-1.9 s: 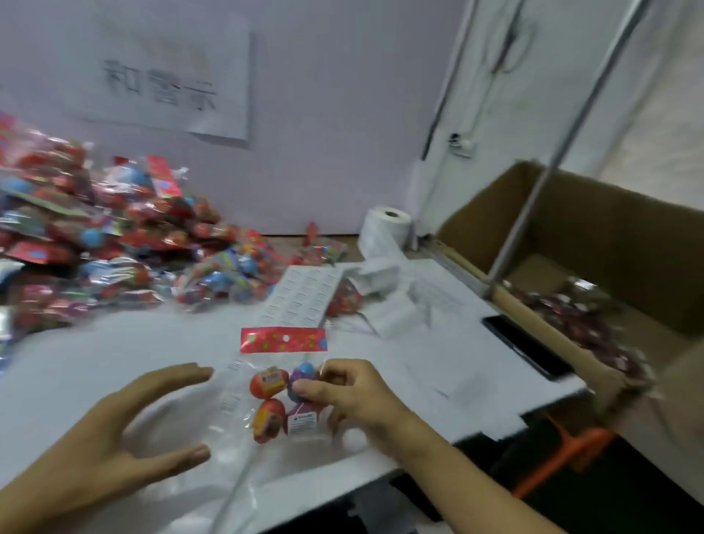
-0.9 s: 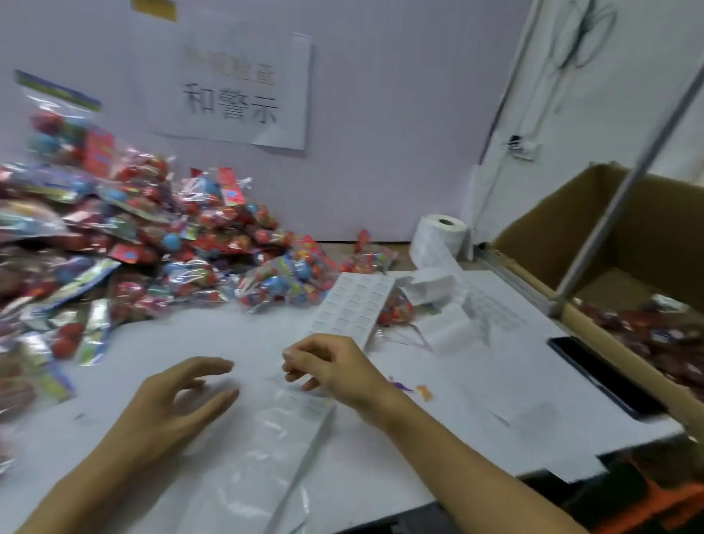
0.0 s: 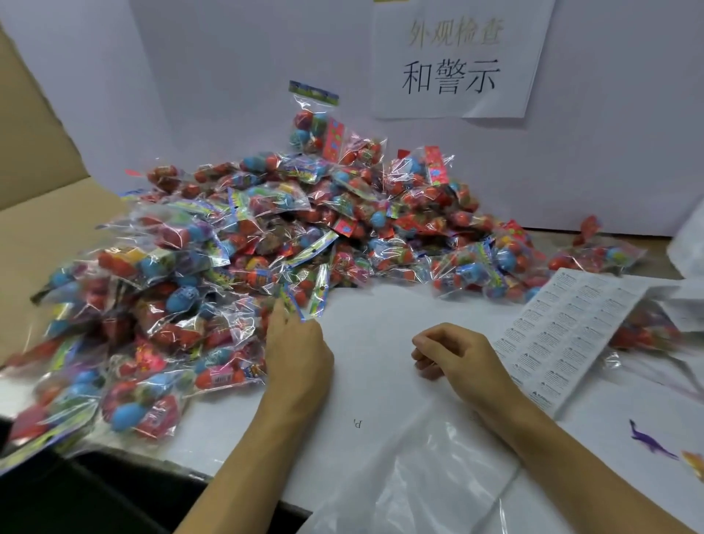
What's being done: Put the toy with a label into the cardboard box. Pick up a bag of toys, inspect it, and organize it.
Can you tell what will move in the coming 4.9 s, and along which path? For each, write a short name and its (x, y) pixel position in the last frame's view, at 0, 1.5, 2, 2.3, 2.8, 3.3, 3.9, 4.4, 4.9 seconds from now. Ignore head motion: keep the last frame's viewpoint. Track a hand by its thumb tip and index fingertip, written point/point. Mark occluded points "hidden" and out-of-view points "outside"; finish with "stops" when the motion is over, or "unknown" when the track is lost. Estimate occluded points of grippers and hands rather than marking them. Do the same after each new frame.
toy egg bag with blue-green header: (282, 305) (401, 342) (383, 326) (380, 326) (410, 344) (407, 332) (419, 350) (435, 341) (420, 311)
left hand: (303, 337)/(305, 337) (412, 352)/(395, 299) (373, 305)/(369, 315) (375, 306)/(362, 306) (409, 336)/(403, 315) (398, 316)/(394, 325) (411, 337)/(420, 345) (420, 337)/(427, 341) (406, 319)/(415, 316)
right hand: (416, 338)/(413, 347) (433, 343)/(431, 326) (417, 346)/(416, 341) (403, 346)/(408, 327) (427, 325)/(429, 312) (420, 322)/(405, 328) (419, 320)/(410, 340) (438, 309)/(426, 327) (431, 316)/(420, 317)

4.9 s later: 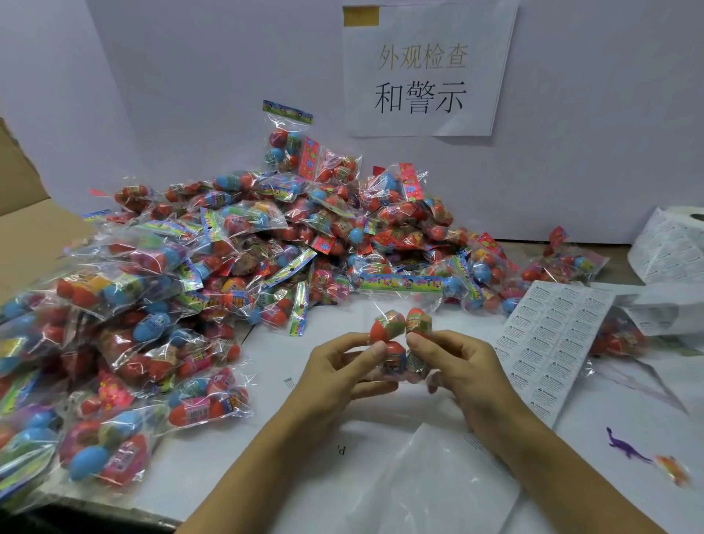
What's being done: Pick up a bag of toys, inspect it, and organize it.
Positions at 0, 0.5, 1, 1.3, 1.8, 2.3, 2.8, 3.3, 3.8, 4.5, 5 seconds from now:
toy egg bag with blue-green header: (400, 334) (399, 327) (396, 334) (396, 337) (387, 336) (380, 349) (400, 339) (381, 328) (388, 324) (392, 319) (385, 314)
left hand: (387, 339)/(396, 335) (392, 353)/(391, 333) (379, 344)/(365, 317) (372, 348)/(368, 323) (384, 344)/(377, 335) (375, 335)/(375, 335) (405, 386)/(396, 330) (394, 370)/(386, 330) (394, 364)/(388, 328) (365, 369)/(375, 327) (377, 356)/(371, 318)
right hand: (412, 335)/(402, 336) (405, 347)/(423, 332) (420, 345)/(411, 324) (418, 347)/(405, 327) (399, 360)/(405, 328) (419, 337)/(410, 328) (425, 324)/(412, 327) (389, 381)/(397, 323) (395, 364)/(402, 383) (423, 354)/(398, 372) (431, 347)/(396, 365)

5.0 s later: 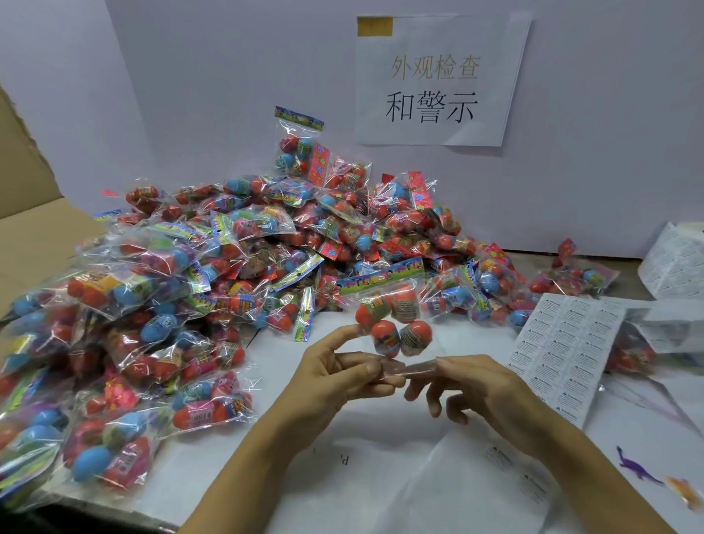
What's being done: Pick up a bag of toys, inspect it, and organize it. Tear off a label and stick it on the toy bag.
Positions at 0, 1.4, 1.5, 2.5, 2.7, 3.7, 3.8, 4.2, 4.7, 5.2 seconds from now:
toy egg bag with blue-green header: (392, 323) (393, 341) (395, 338) (392, 342) (389, 346) (367, 344) (370, 348) (388, 386) (385, 394) (342, 369)
left hand: (384, 365)/(377, 327) (399, 386)/(382, 357) (402, 382)/(379, 354) (368, 364)/(361, 349) (374, 378)/(386, 359) (379, 339)/(384, 331) (381, 343)/(383, 331) (386, 345)/(406, 358) (376, 344)/(368, 337) (449, 444)/(420, 407)
right hand: (438, 358)/(402, 375) (414, 361)/(407, 383) (402, 374)/(397, 382) (428, 358)/(427, 359) (414, 364)/(432, 357) (376, 391)/(390, 369) (408, 353)/(419, 340) (406, 355)/(395, 358) (407, 357)/(397, 366) (496, 302)/(454, 325)

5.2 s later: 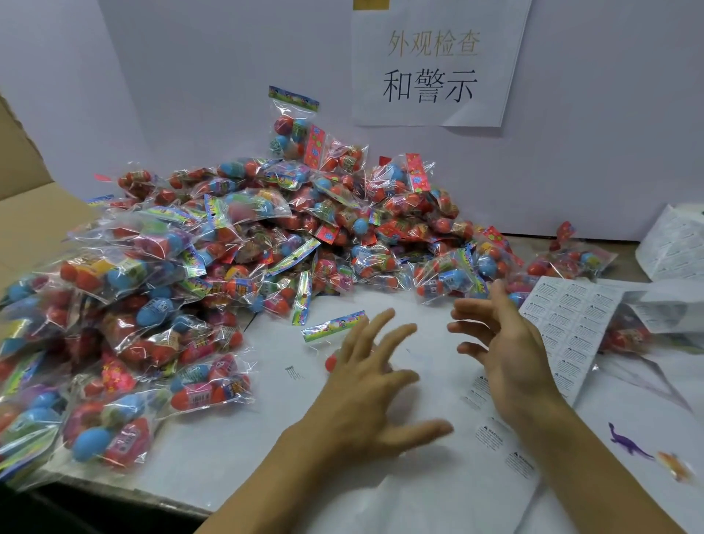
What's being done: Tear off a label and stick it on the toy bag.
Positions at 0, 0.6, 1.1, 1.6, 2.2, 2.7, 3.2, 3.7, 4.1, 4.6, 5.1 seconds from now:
long white label backing strip: (556, 369) (471, 391) (466, 390) (462, 402) (468, 412) (495, 407) (501, 422) (475, 413) (477, 409) (540, 359) (540, 359)
left hand: (444, 422)/(417, 388) (405, 386)/(406, 385) (415, 379)/(431, 366) (400, 388)/(425, 377) (418, 388)/(429, 387) (409, 400)/(419, 363) (435, 398)/(427, 429) (404, 404)/(408, 404) (402, 407)/(396, 407) (399, 342)/(417, 354) (396, 343)/(411, 354)
right hand: (493, 283)/(451, 306) (442, 353)/(422, 330) (424, 349)/(431, 349) (414, 366)/(414, 373) (423, 373)/(420, 383) (451, 331)/(443, 343) (432, 356)/(446, 382) (411, 375)/(424, 383) (430, 357)/(435, 369) (412, 351)/(422, 350) (405, 355)/(410, 352)

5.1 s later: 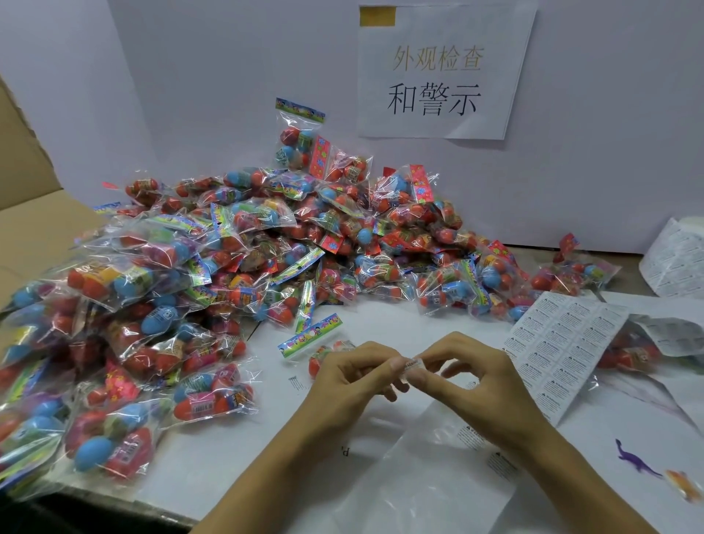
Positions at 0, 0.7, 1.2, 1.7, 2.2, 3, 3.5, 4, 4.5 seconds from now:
toy egg bag with blue-green header: (323, 352) (362, 363) (399, 362) (395, 374) (412, 346) (377, 322) (377, 324) (367, 324) (364, 325)
small white warning label: (412, 370) (453, 297) (458, 299) (440, 299) (476, 295) (399, 353) stops
left hand: (401, 354)/(415, 366) (389, 376)/(381, 349) (417, 393)/(397, 312) (389, 341)/(398, 356) (419, 377)/(417, 349) (379, 347)/(386, 328) (400, 350)/(386, 324) (400, 350)/(385, 316) (392, 350)/(384, 321)
right hand: (410, 368)/(415, 364) (422, 351)/(454, 295) (417, 356)/(452, 299) (413, 354)/(440, 302) (442, 327)/(477, 296) (410, 356)/(408, 363) (408, 355)/(407, 360) (407, 356)/(405, 359) (407, 353)/(405, 351)

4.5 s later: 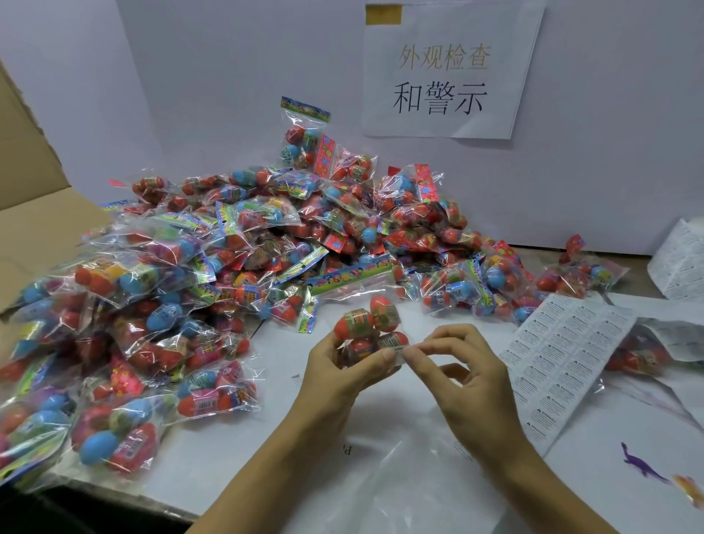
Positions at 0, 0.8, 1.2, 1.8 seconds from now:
left hand: (394, 349)/(387, 320) (398, 344)/(390, 325) (388, 344)/(390, 329) (403, 363)/(396, 335)
right hand: (410, 353)/(408, 351) (406, 358)/(418, 338) (404, 361)/(405, 342) (411, 358)/(408, 350)

